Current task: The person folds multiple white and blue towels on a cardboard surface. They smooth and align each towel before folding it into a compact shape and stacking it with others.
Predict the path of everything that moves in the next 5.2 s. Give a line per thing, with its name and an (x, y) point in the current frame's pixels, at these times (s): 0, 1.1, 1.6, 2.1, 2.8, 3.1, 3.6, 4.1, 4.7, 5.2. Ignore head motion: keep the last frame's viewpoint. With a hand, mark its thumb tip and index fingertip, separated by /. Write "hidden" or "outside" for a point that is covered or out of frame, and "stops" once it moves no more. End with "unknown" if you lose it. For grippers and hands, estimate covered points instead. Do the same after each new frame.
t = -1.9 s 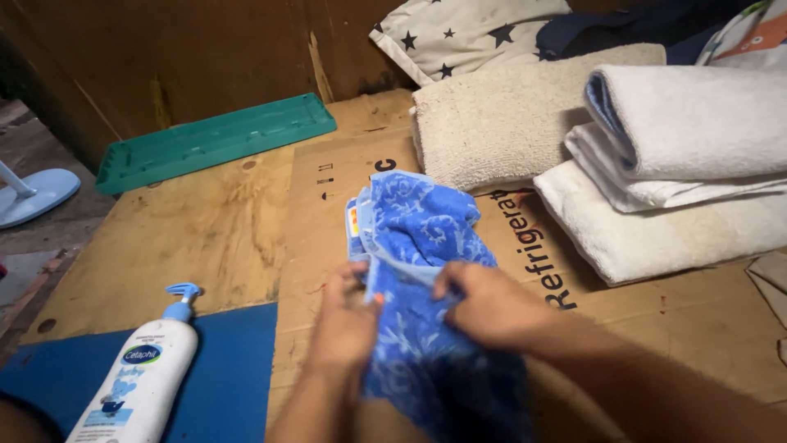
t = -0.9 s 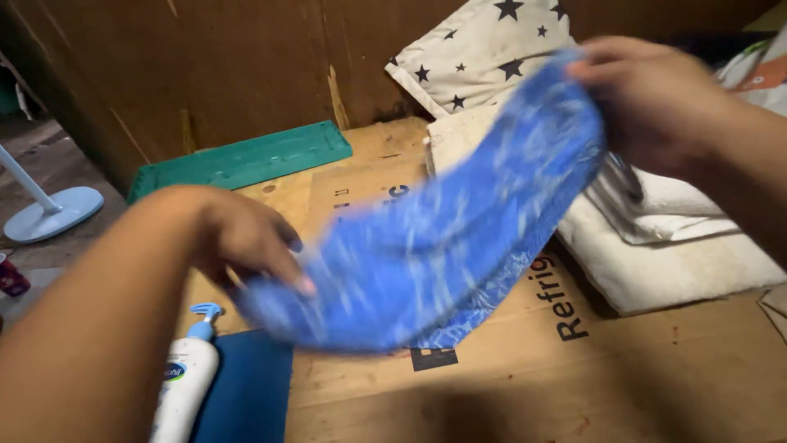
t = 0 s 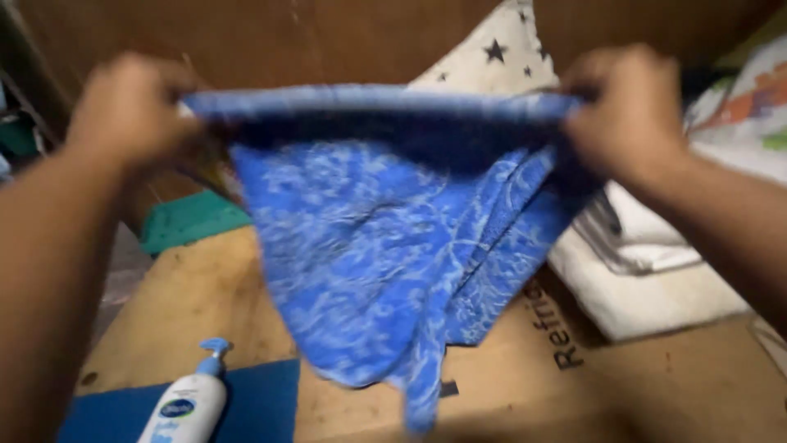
blue patterned towel: (387, 228) (372, 199) (420, 229) (510, 203) (406, 299) (471, 301) (412, 225) (413, 243) (425, 214) (428, 243)
left hand: (200, 138)/(192, 123) outside (345, 54)/(326, 69) (381, 207)/(379, 207) (119, 100)/(103, 116) (243, 83)/(260, 70) outside (374, 3)/(373, 4) (380, 225)/(384, 186) (233, 284)/(262, 272)
right hand: (551, 146)/(549, 128) (520, 194)/(527, 188) (495, 28)/(495, 20) outside (653, 25)/(648, 16) (579, 53)/(564, 50) outside (414, 11)/outside outside (510, 18)/(520, 5)

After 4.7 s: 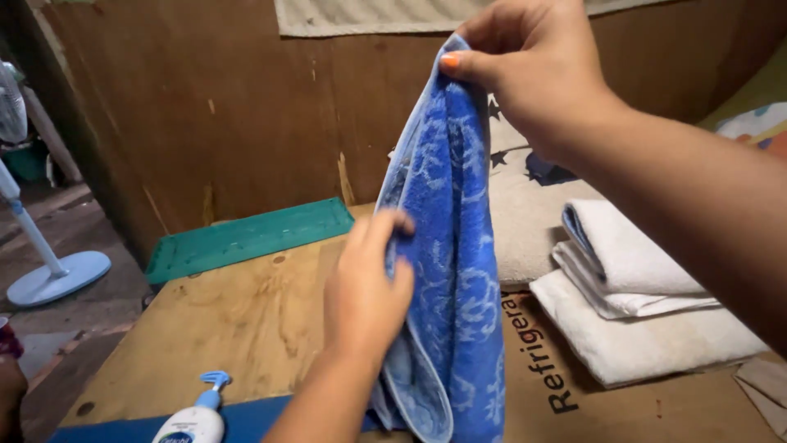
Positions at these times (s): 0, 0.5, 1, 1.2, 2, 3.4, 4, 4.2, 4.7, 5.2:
blue patterned towel: (445, 252) (441, 279) (355, 290) (345, 188) (371, 396) (361, 407) (363, 341) (354, 336) (374, 344) (386, 344)
left hand: (401, 259)/(408, 224) (248, 308)/(277, 298) (204, 186)/(197, 170) (169, 111)/(157, 95) (234, 406)/(244, 393) outside (240, 314)/(214, 294) (267, 373)/(231, 349) (254, 405)/(223, 414) (245, 350)/(228, 356)
right hand: (448, 49)/(452, 45) (524, 84)/(532, 74) (504, 176)/(507, 180) (499, 73)/(500, 68) outside/(562, 442) (604, 393)/(580, 388) (448, 265)/(455, 237) (456, 312)/(486, 286) (495, 314)/(498, 313) (524, 279)/(526, 286)

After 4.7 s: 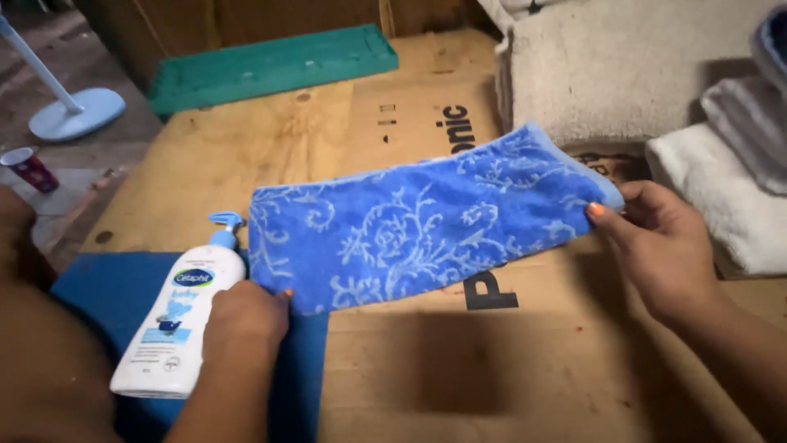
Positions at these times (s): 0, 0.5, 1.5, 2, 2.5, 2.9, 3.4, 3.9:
blue patterned towel: (424, 231) (441, 233) (451, 278) (458, 273) (455, 266) (456, 273) (511, 267) (476, 274)
left hand: (281, 282)/(247, 287) (265, 221)/(247, 226) (266, 306)/(260, 305) (498, 277)/(485, 233) (422, 291)/(364, 264) (321, 274)/(270, 310) (501, 317)/(519, 262) (344, 263)/(319, 257)
right hand: (594, 210)/(596, 209) (650, 166)/(645, 176) (659, 289)/(655, 290) (503, 287)/(506, 234) (508, 298)/(521, 239) (508, 304)/(522, 249) (522, 322)/(531, 264) (516, 301)/(529, 250)

